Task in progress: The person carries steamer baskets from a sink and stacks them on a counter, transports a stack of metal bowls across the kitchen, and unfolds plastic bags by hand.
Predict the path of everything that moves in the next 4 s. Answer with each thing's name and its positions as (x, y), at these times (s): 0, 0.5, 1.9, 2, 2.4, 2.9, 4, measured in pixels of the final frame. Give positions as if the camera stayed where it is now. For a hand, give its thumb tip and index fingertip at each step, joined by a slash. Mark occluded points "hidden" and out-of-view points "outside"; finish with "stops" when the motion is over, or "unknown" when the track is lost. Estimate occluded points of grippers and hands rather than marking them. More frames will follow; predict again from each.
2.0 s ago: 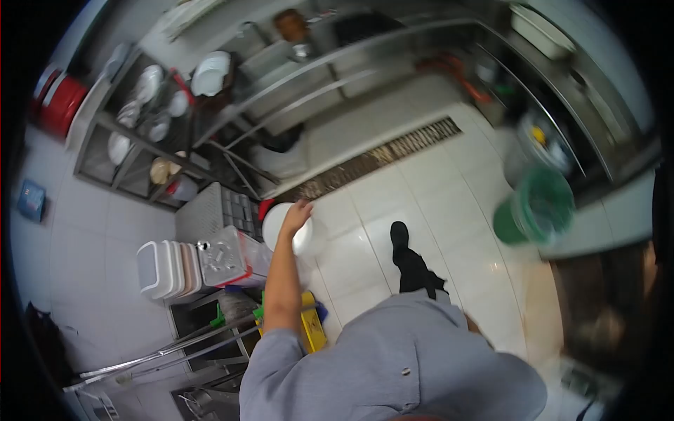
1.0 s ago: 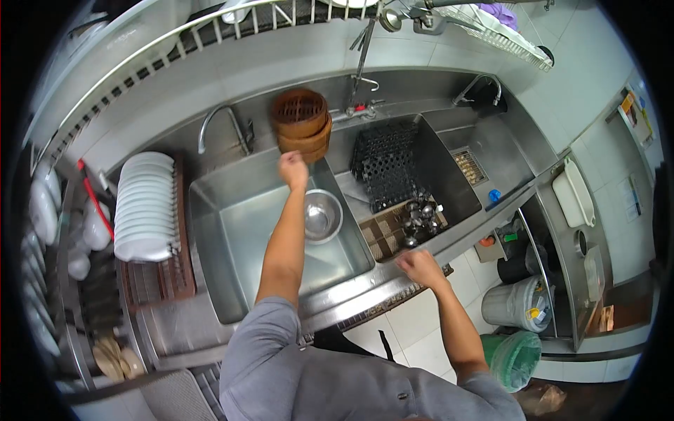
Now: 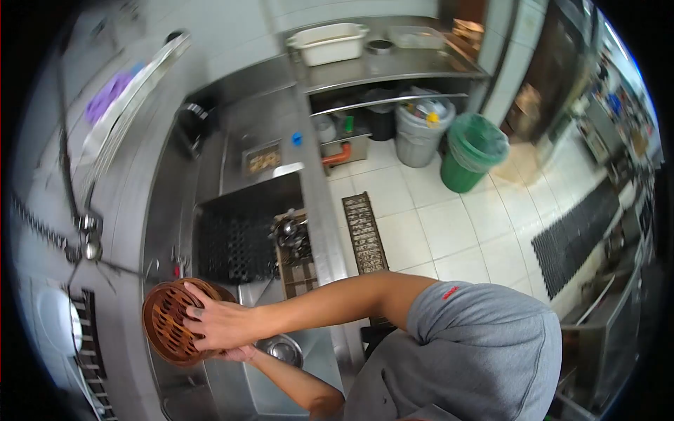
small dark bamboo steamer basket: (179, 321) (507, 165) (623, 184) (620, 189) (625, 212) (639, 171) (651, 167)
stack of large brown bamboo steamers: (218, 300) (497, 181) (607, 151) (607, 151) (615, 141) (626, 144) (642, 157)
left hand: (211, 354)/(201, 332) (469, 201)/(470, 184) (603, 142)/(606, 146) (604, 142)/(606, 146) (615, 134)/(616, 137) (627, 139)/(627, 142) (641, 151)/(642, 154)
right hand: (212, 343)/(209, 340) (526, 204)/(526, 194) (622, 193)/(624, 191) (619, 196)/(621, 195) (625, 211)/(626, 214) (639, 173)/(640, 175) (650, 170)/(651, 169)

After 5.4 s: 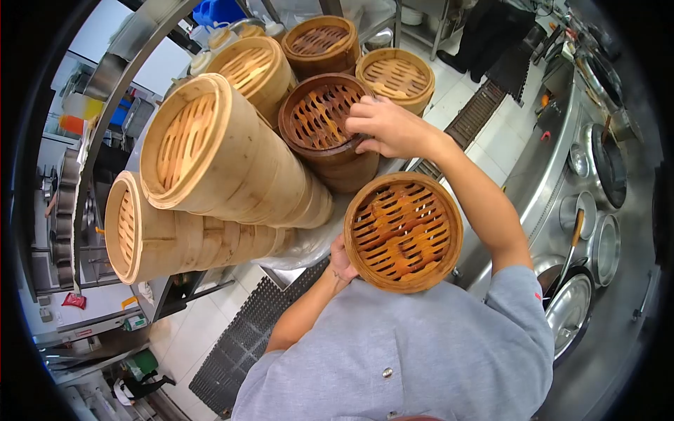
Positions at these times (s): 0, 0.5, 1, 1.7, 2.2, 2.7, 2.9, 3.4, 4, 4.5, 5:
small dark bamboo steamer basket: (325, 116) (316, 26) stops
stack of large brown bamboo steamers: (402, 233) (407, 197) (369, 150) (335, 107) (332, 110) (327, 111) (326, 110) (331, 105) stops
pale bamboo steamer basket: (192, 143) (192, 143) (192, 143) (192, 143) (192, 143) (192, 143) (192, 143) (197, 145) (403, 6) (401, 59) (399, 69)
left hand: (349, 227)/(375, 219) (346, 206)/(375, 190) (325, 197)/(342, 162) (340, 162)/(319, 165) (378, 157)/(315, 160) (377, 152)/(318, 161) (376, 151)/(318, 162) (351, 182)/(313, 187) (263, 229)/(223, 245) (205, 244)/(176, 258) (180, 297)/(161, 310)
right hand: (366, 149)/(358, 131) (338, 38)/(334, 22) (377, 40)/(367, 30) (344, 51)/(331, 56) (346, 52)/(335, 57) (342, 56)/(339, 61) (339, 53)/(335, 58) (273, 154)/(208, 96) (436, 49)/(434, 7) (425, 92)/(426, 36) (164, 239)/(119, 221)

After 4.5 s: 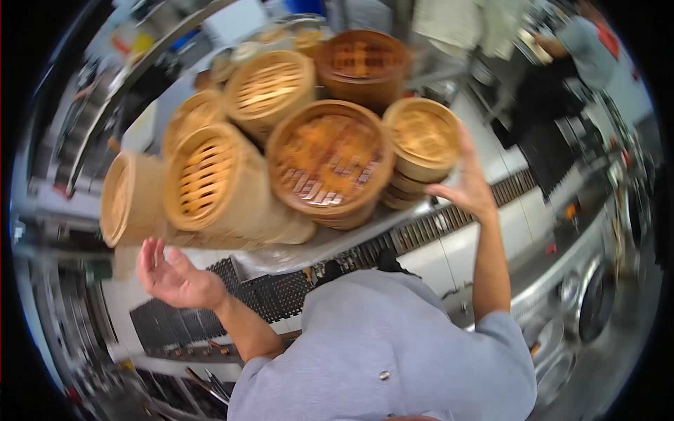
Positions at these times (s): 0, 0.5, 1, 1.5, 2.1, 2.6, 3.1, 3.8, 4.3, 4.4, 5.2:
pale bamboo steamer basket: (126, 199) (125, 206) (425, 45) (423, 120) (423, 114) (423, 114) (423, 114) (423, 114) hidden hidden hidden
left hand: (167, 251)/(143, 252) (142, 270)/(125, 271) (142, 285)/(133, 282) (148, 268)/(139, 263) (167, 290)/(159, 289) (179, 272)/(181, 275) (205, 288)/(207, 292) (184, 304)/(186, 306) (163, 301)/(168, 304) (163, 306)/(169, 310) (135, 322)/(147, 325)
right hand: (431, 181)/(462, 123) (140, 228)/(112, 196) (456, 107)/(474, 67) (435, 164)/(441, 126) (445, 138)/(468, 84) (244, 313)/(232, 311) (179, 292)/(177, 287) (168, 281)/(171, 270) (151, 276)/(150, 272) (147, 280)/(147, 278) (122, 301)/(124, 301)

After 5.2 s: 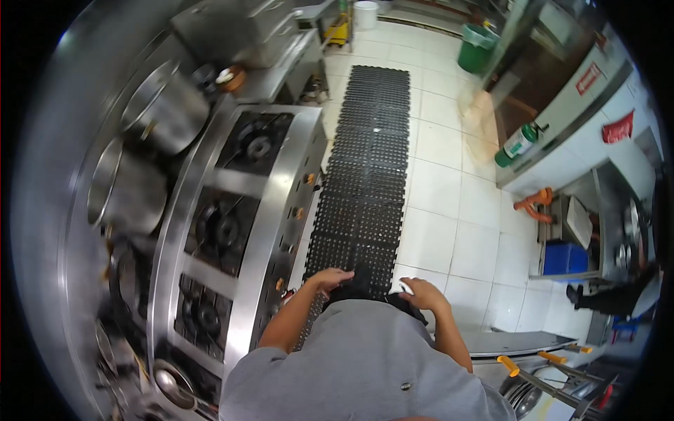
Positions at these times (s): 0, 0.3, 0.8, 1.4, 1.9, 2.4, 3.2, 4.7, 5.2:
stack of metal bowls: (523, 396) (523, 396) (523, 396) (523, 396) (523, 396) (523, 396) (523, 396) (522, 398) (507, 416)
left hand: (355, 273)/(345, 274) (385, 197)/(382, 197) (382, 183)/(377, 184) (479, 156)/(482, 158) (520, 201)/(515, 198) (601, 254)/(596, 270) (608, 339)/(595, 349) (562, 416)/(554, 419) outside
right hand: (402, 295)/(404, 281) (451, 247)/(456, 239) (488, 209)/(493, 207) (476, 217)/(477, 227) (539, 272)/(538, 279) (568, 287)/(564, 293) (604, 362)/(598, 370) (538, 401)/(536, 386) (527, 409)/(523, 407)

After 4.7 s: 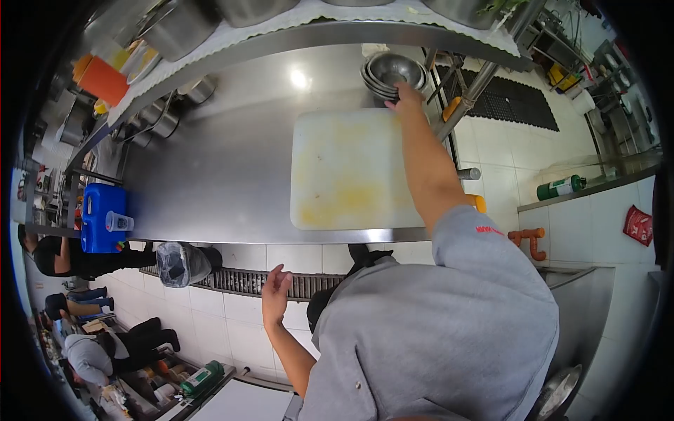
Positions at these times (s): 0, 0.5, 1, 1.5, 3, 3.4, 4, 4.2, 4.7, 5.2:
stack of metal bowls: (394, 76) (365, 74) (347, 150) (336, 315) (528, 144) (500, 101) (541, 55) (558, 53) (569, 38) (576, 55)
left hand: (290, 277)/(284, 267) (267, 280)/(265, 273) (266, 317)/(265, 306) (277, 352)/(293, 346) (519, 136)/(518, 132) (501, 106)/(495, 103) (540, 55)/(537, 52) (558, 53)/(555, 50) (569, 43)/(569, 42) (586, 67)/(585, 68)
right hand: (394, 84)/(410, 91) (378, 84)/(377, 86) (374, 172)/(375, 168) (363, 330)/(360, 311) (516, 278)/(514, 284) (552, 192)/(551, 196) (566, 154)/(564, 156) (570, 143)/(568, 142) (600, 103)/(601, 106) (576, 89)/(574, 91)

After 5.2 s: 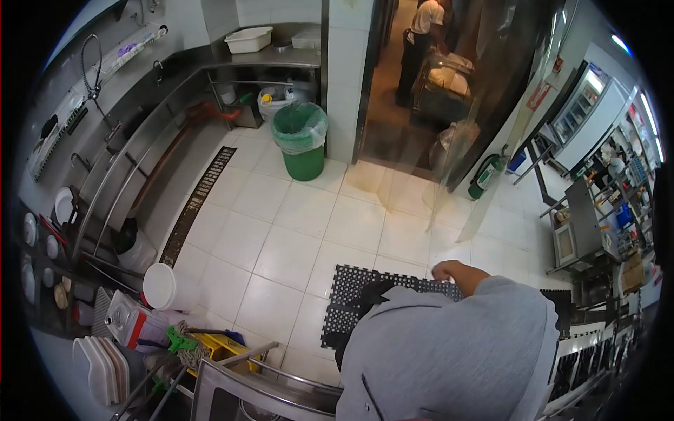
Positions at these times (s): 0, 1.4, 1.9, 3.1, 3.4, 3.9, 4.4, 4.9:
left hand: (231, 365)/(226, 365) (443, 228)/(435, 231) (547, 201)/(544, 203) (570, 159)/(569, 160) (551, 154)/(549, 155) (564, 158)/(563, 159) (587, 179)/(586, 180) (596, 190)/(595, 192)
right hand: (434, 282)/(435, 279) (533, 280)/(532, 280) (530, 274)/(526, 278) (576, 166)/(575, 168) (581, 157)/(580, 157) (588, 173)/(587, 173) (593, 180)/(592, 182) (602, 187)/(602, 189)

